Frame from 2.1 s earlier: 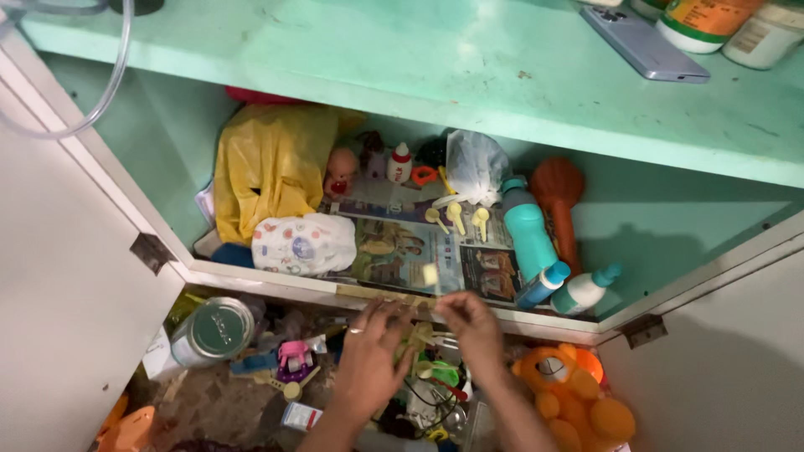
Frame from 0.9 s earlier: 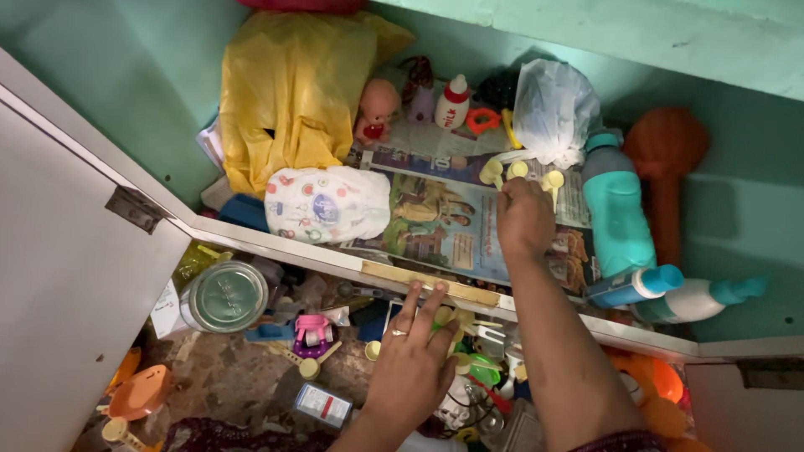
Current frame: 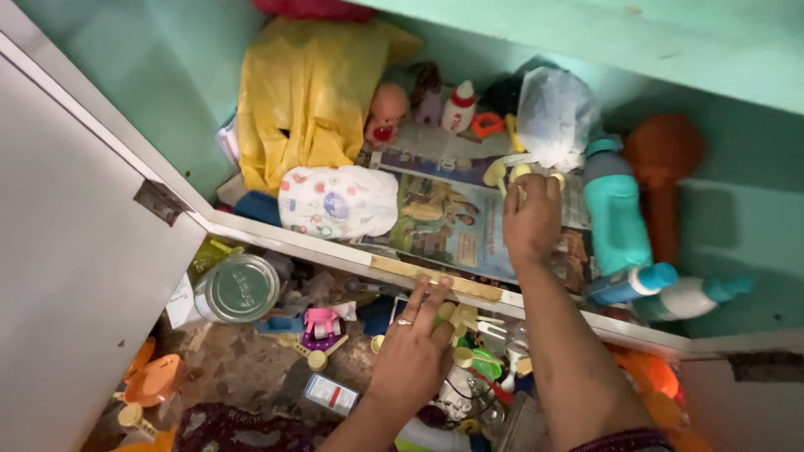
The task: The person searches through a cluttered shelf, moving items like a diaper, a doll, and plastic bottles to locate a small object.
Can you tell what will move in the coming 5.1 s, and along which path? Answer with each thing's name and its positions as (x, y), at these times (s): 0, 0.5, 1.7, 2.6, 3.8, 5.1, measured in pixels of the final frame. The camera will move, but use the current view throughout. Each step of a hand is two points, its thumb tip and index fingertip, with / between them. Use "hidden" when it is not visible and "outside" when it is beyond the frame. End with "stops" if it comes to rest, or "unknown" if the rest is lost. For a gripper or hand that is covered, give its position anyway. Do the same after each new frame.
pale yellow plastic scoop: hidden hidden (433, 296) (471, 263) (538, 201) (550, 209)
left hand: (446, 349)/(444, 337) (450, 352)/(450, 338) (432, 309)/(427, 282) (433, 337)/(427, 270) (443, 347)/(440, 284) (429, 343)/(442, 285)
right hand: (513, 185)/(520, 181) (496, 327)/(492, 308) (449, 316)/(457, 302) (490, 295)/(497, 289) (537, 226)/(544, 225) (472, 325)/(473, 323)

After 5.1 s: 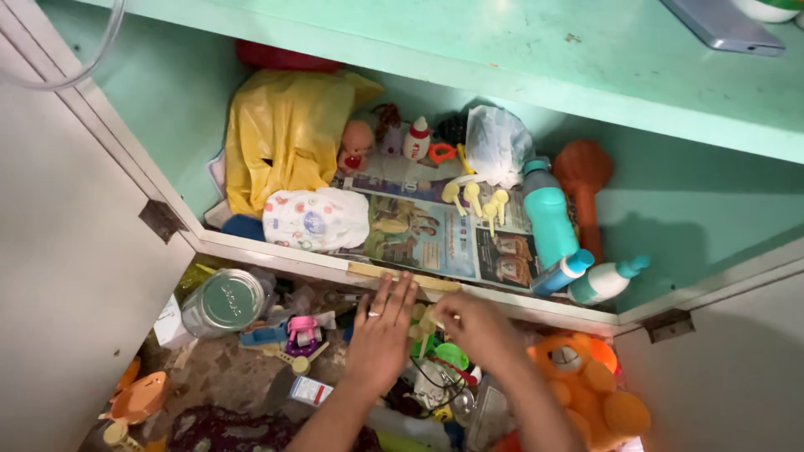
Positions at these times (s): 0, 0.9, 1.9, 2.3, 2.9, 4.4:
pale yellow plastic scoop: hidden hidden (403, 301) (405, 303) (425, 299) (497, 242)
left hand: (404, 338)/(412, 284) (408, 316)/(412, 292) (385, 295)/(399, 292) (383, 294)/(402, 297) (411, 306)/(415, 304) (427, 360)/(436, 318)
right hand: (439, 317)/(440, 316) (418, 338)/(416, 318) (414, 314)/(416, 284) (422, 310)/(426, 296) (444, 304)/(446, 291) (505, 256)/(514, 257)

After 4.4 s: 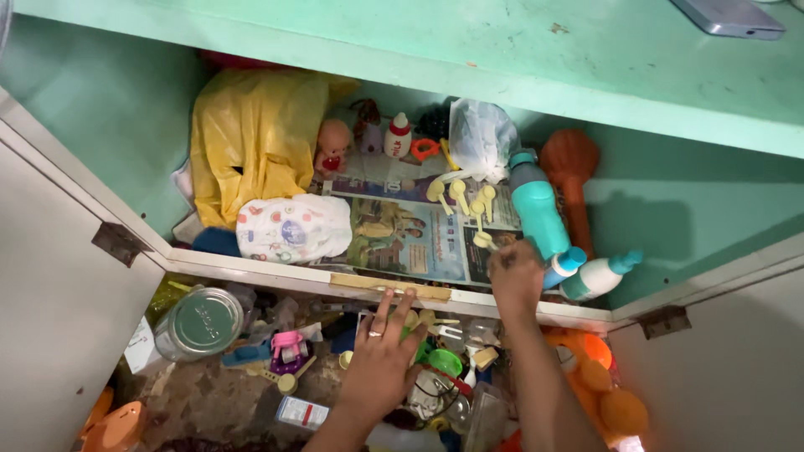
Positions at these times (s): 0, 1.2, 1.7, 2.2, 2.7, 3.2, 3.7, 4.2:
pale yellow plastic scoop: (485, 241) (481, 204) stops
pale yellow plastic scoop: hidden hidden hidden hidden hidden (411, 320) (397, 320) (395, 312)
left hand: (418, 370)/(425, 326) (423, 367)/(425, 326) (420, 365)/(425, 327) (413, 359)/(423, 330) (401, 344)/(410, 327) (393, 316)/(397, 297) (376, 302)/(393, 290) (392, 315)/(389, 288)
right hand: (494, 254)/(504, 255) (477, 224)/(489, 227) (487, 211)/(492, 219) (467, 222)/(469, 235) (425, 362)/(424, 348) (408, 355)/(414, 348) (409, 355)/(403, 332) (420, 336)/(426, 323)

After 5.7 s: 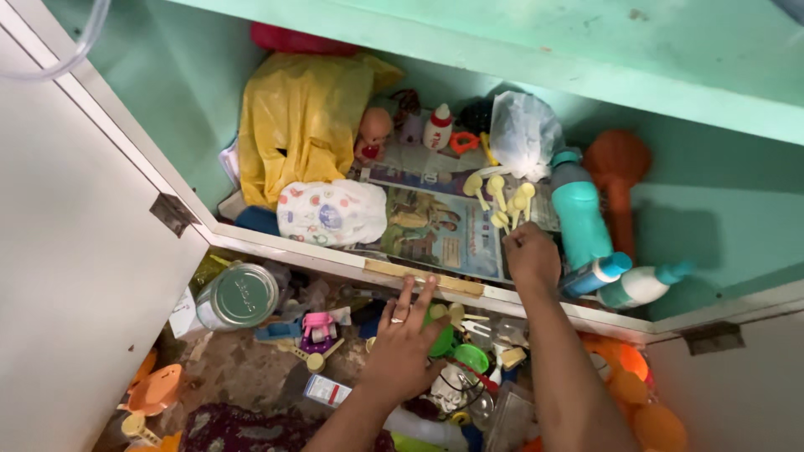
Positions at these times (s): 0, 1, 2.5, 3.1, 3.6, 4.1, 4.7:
pale yellow plastic scoop: (501, 222) (490, 212) stops
pale yellow plastic scoop: (456, 313) (456, 313) (456, 313) (456, 313) (454, 314) (446, 321) (436, 308)
left hand: (445, 365)/(446, 320) (445, 362)/(444, 327) (437, 355)/(432, 335) (432, 358)/(438, 331) (442, 341)/(445, 316) (446, 337)/(447, 307) (440, 317)/(430, 291)
right hand: (505, 237)/(514, 236) (495, 232)/(502, 231) (500, 222)/(499, 214) (471, 350)/(469, 326) (455, 343)/(456, 330) (459, 339)/(462, 330) (465, 322)/(469, 315)

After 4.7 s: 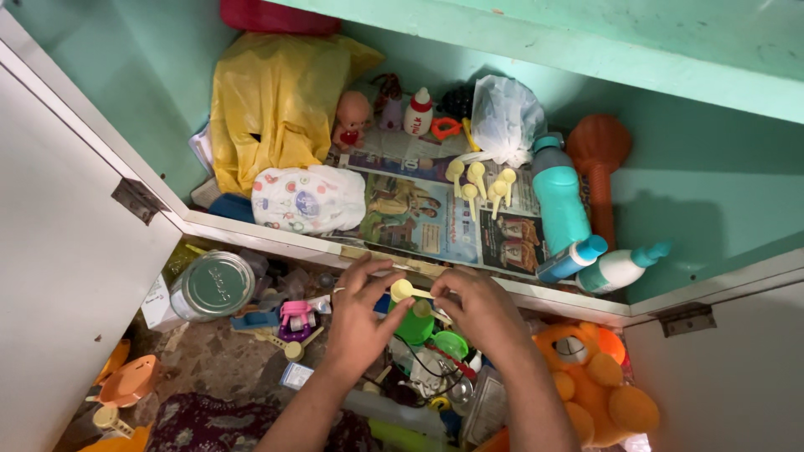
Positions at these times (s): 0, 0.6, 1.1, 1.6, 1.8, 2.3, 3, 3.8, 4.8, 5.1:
pale yellow plastic scoop: (407, 291) (478, 221) (472, 186) stops
left hand: (411, 300)/(401, 275) (410, 318)/(407, 274) (405, 312)/(409, 273) (404, 310)/(407, 274) (405, 309)/(406, 273) (401, 312)/(408, 273) (408, 321)/(419, 301) (400, 313)/(406, 285) (407, 311)/(413, 288) (408, 305)/(413, 284)
right hand: (435, 304)/(440, 297) (488, 244)/(494, 239) (478, 205)/(483, 203) (473, 212)/(477, 211) (471, 212)/(475, 211) (475, 198)/(481, 187) (425, 349)/(425, 321) (417, 339)/(420, 319) (434, 327)/(444, 317) (437, 320)/(442, 307)

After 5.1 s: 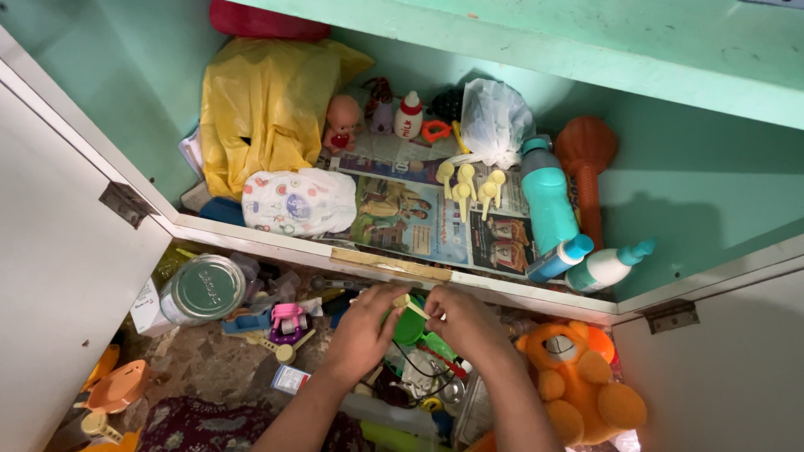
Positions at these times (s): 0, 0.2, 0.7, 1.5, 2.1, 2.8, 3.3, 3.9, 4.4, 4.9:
pale yellow plastic scoop: (408, 304) (407, 302) (403, 301) (439, 261) (475, 226) (476, 211) stops
small green toy strainer: (436, 343) (436, 343) (436, 343) (436, 343) (436, 343) (436, 343) (436, 343) (436, 343) (436, 343) (410, 331)
left hand: (399, 311)/(405, 289) (399, 310)/(404, 287) (399, 310)/(400, 294) (396, 307)/(395, 304) (401, 308)/(398, 269) (399, 315)/(397, 272) (401, 315)/(398, 273) (398, 325)/(400, 273) (366, 284)/(369, 261) (362, 328)/(350, 314)
right hand: (428, 325)/(434, 312) (427, 323)/(433, 311) (428, 320)/(433, 310) (463, 283)/(471, 276) (489, 248)/(491, 247) (480, 236)/(487, 234) (478, 237)/(483, 234) (485, 220)/(484, 216) (428, 357)/(426, 337) (411, 351)/(408, 329)

